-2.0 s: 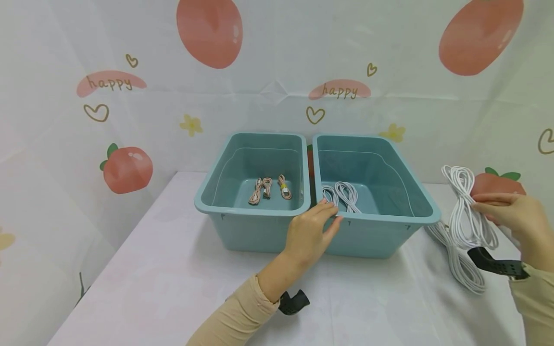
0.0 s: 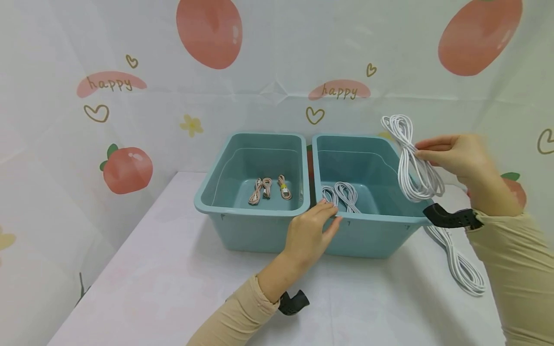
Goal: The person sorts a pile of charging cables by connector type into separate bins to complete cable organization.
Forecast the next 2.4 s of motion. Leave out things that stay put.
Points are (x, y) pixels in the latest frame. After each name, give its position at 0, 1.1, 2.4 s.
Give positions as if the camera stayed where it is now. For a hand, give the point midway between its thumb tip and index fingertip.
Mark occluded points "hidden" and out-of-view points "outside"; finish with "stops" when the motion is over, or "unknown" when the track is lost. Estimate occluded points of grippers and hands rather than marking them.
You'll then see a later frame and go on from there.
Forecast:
coiled white cable bundle: (410, 156) (378, 161) (363, 197)
right hand: (413, 148) (378, 154) (381, 157)

